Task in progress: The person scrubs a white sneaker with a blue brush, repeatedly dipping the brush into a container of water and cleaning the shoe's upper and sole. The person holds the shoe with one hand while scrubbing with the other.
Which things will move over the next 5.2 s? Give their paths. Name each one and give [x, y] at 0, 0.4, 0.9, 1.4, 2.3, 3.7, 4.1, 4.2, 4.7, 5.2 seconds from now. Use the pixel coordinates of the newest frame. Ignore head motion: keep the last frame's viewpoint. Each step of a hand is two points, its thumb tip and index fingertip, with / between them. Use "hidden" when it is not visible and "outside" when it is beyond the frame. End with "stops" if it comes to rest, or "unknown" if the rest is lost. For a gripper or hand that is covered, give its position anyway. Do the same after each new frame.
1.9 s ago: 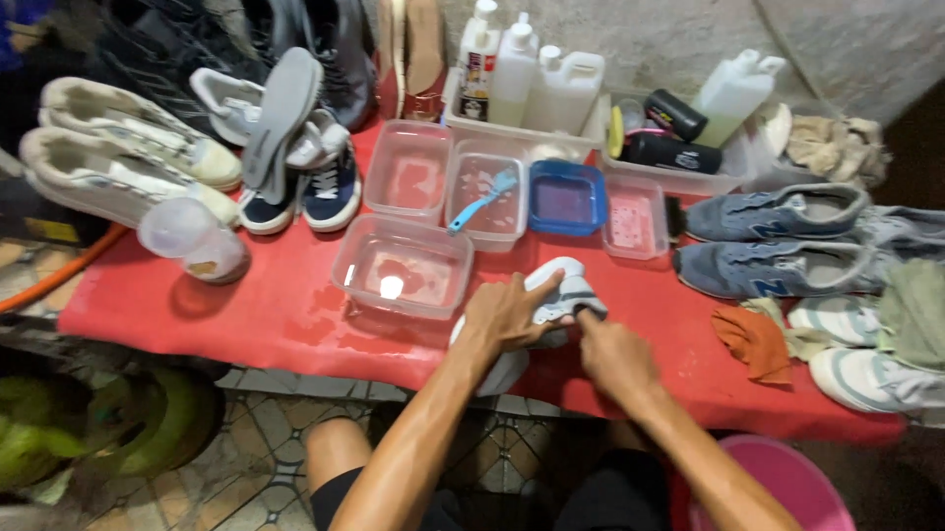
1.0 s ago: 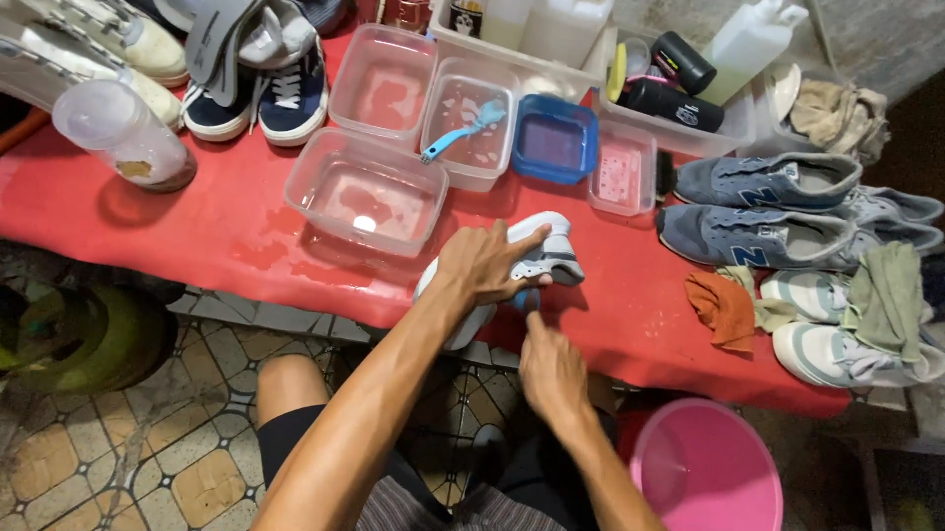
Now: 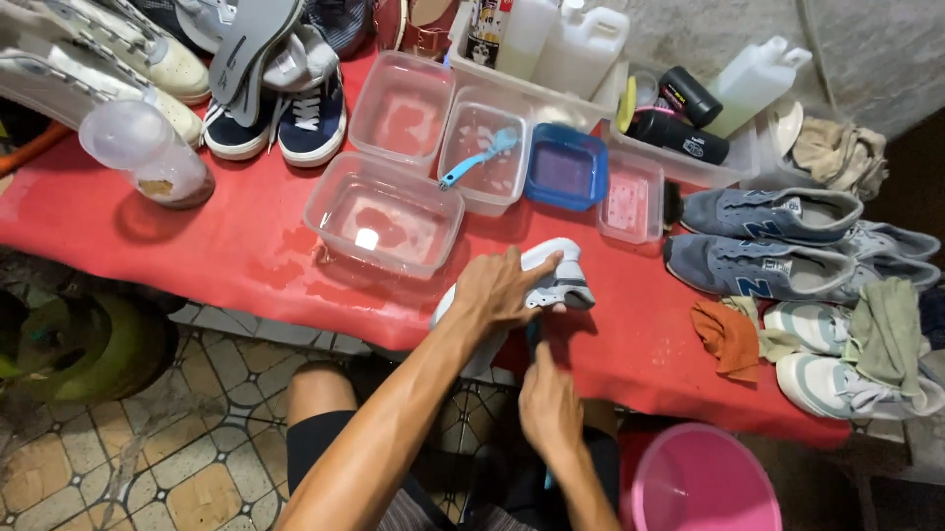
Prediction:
white and grey sneaker: [520, 292] [519, 291] [524, 288] [529, 284] [534, 278] [514, 303] [521, 296] stops
blue scrubbing brush: [539, 391] [550, 377] [536, 356] hidden hidden [537, 187] [553, 178] [531, 187] [585, 177] [594, 163]
left hand: [561, 312]/[563, 250] [541, 310]/[565, 253] [546, 308]/[566, 252] [559, 307]/[565, 252] [550, 298]/[566, 241] [548, 325]/[542, 278] [544, 327]/[556, 269] [542, 326]/[553, 274] [540, 324]/[562, 262] [553, 327]/[564, 259]
right hand: [539, 361]/[543, 339] [546, 350]/[546, 346] [538, 357]/[537, 351] [558, 347]/[557, 322] [564, 325]/[560, 295] [518, 176]/[517, 183] [534, 178]/[529, 166] [531, 195]/[522, 184] [581, 182]/[579, 167] [605, 171]/[593, 160]

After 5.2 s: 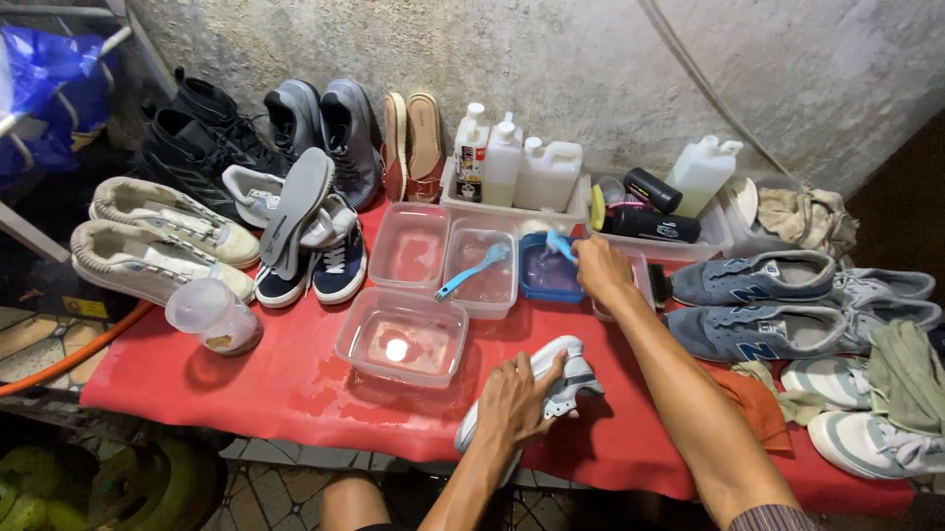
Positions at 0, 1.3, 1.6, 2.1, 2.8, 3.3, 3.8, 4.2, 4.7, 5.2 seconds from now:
blue scrubbing brush: [576, 261] [611, 431] [616, 442] [577, 439] [606, 460] [585, 455] [562, 473] [560, 468] [567, 479] [570, 479]
left hand: [565, 418]/[562, 352] [554, 416]/[567, 361] [557, 416]/[570, 363] [558, 424]/[573, 369] [559, 430]/[571, 376] [559, 434]/[570, 377] [557, 438]/[568, 379] [561, 437]/[569, 379] [558, 435]/[571, 378] [550, 441]/[572, 378]
right hand: [587, 266]/[574, 258] [570, 447]/[562, 433] [570, 454]/[556, 436] [541, 467]/[531, 438] [566, 476]/[558, 467] [555, 476]/[545, 462] [571, 490]/[552, 481] [549, 471]/[539, 467] [562, 494]/[547, 480] [550, 477]/[546, 473]

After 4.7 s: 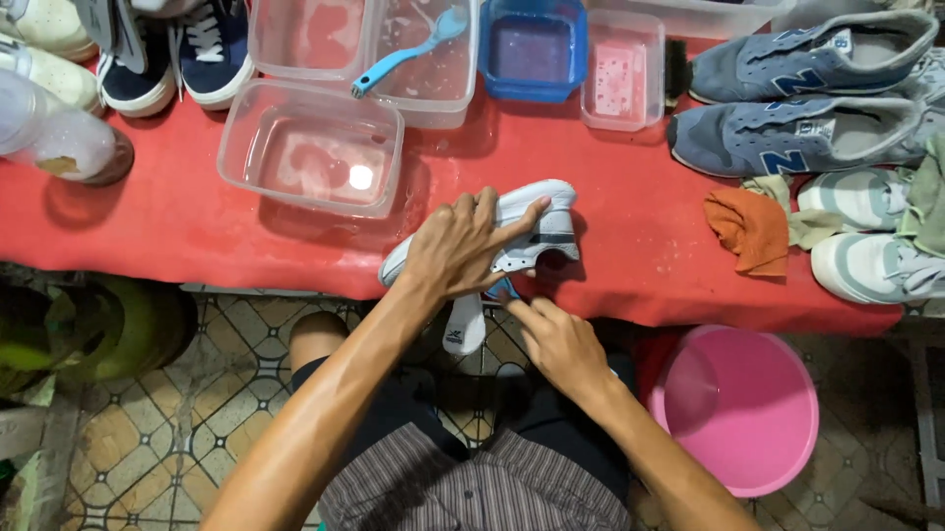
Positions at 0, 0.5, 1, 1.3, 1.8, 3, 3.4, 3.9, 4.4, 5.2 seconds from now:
blue scrubbing brush: [529, 313] [532, 314] [535, 315] [530, 315] [503, 315] [519, 302] [503, 333] [515, 319] [516, 302] [495, 305]
left hand: [521, 270]/[541, 203] [511, 276]/[541, 202] [515, 273]/[539, 201] [524, 276]/[540, 201] [512, 279]/[542, 200] [435, 281]/[518, 210] stops
right hand: [522, 327]/[507, 314] [510, 311]/[506, 307] [521, 314]/[522, 318] [505, 308]/[507, 317] [477, 317]/[491, 319] [502, 302]/[490, 287] [488, 340]/[471, 329] [506, 316]/[494, 288] [516, 311]/[495, 285] [486, 303]/[473, 289]

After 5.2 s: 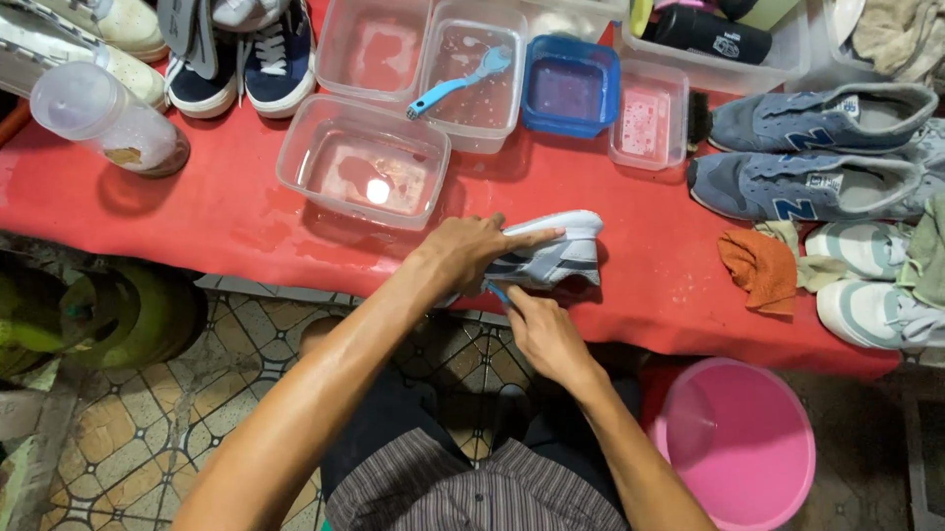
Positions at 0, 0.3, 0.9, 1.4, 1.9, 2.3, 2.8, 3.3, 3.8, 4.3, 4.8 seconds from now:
blue scrubbing brush: [523, 319] [514, 313] [574, 330] [562, 318] [588, 322] [581, 327] [548, 320] [566, 330] [514, 336] [515, 332] [540, 333]
right hand: [515, 316]/[501, 302] [506, 313]/[499, 307] [552, 326]/[520, 295] [547, 318]/[510, 287] [574, 320]/[529, 295] [562, 318]/[521, 293] [540, 314]/[505, 287] [552, 335]/[532, 299] [514, 330]/[503, 295] [518, 339]/[501, 304] [533, 332]/[518, 298]

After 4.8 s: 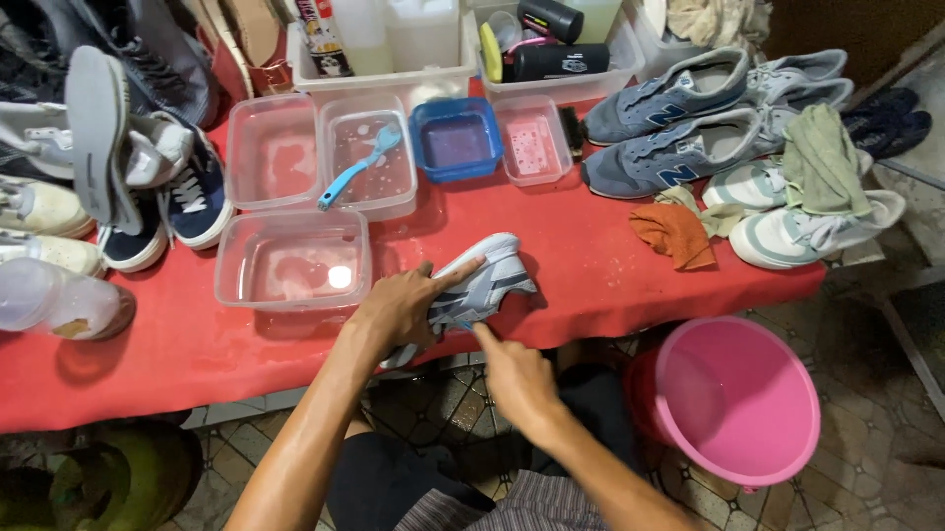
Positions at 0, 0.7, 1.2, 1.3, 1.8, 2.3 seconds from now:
blue scrubbing brush: [502, 357] [483, 360] [491, 357] [488, 353] [498, 360] [514, 374]
left hand: [430, 341]/[476, 263] [428, 342]/[477, 263] [429, 340]/[478, 262] [431, 341]/[478, 264] [423, 336]/[479, 256] [465, 334]/[479, 255]
right hand: [495, 358]/[472, 332] [472, 351]/[456, 334] [481, 351]/[459, 339] [481, 348]/[460, 336] [504, 349]/[482, 326] [484, 354]/[484, 336]

